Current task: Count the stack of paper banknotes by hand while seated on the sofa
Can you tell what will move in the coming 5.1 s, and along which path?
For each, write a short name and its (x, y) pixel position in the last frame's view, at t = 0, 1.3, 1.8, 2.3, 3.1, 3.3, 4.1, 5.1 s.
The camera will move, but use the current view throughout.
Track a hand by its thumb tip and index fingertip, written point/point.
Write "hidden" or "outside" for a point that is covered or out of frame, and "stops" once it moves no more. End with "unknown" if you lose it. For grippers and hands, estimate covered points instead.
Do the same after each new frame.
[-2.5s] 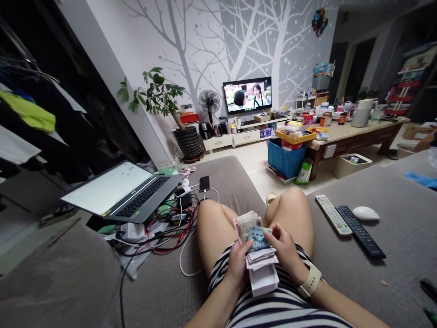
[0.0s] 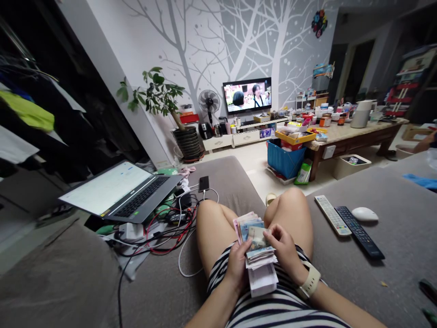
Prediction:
right hand: (265, 232)/(270, 238) (267, 233)/(267, 242) (268, 233)/(268, 244) (264, 236)/(267, 248) (267, 232)/(267, 242) stops

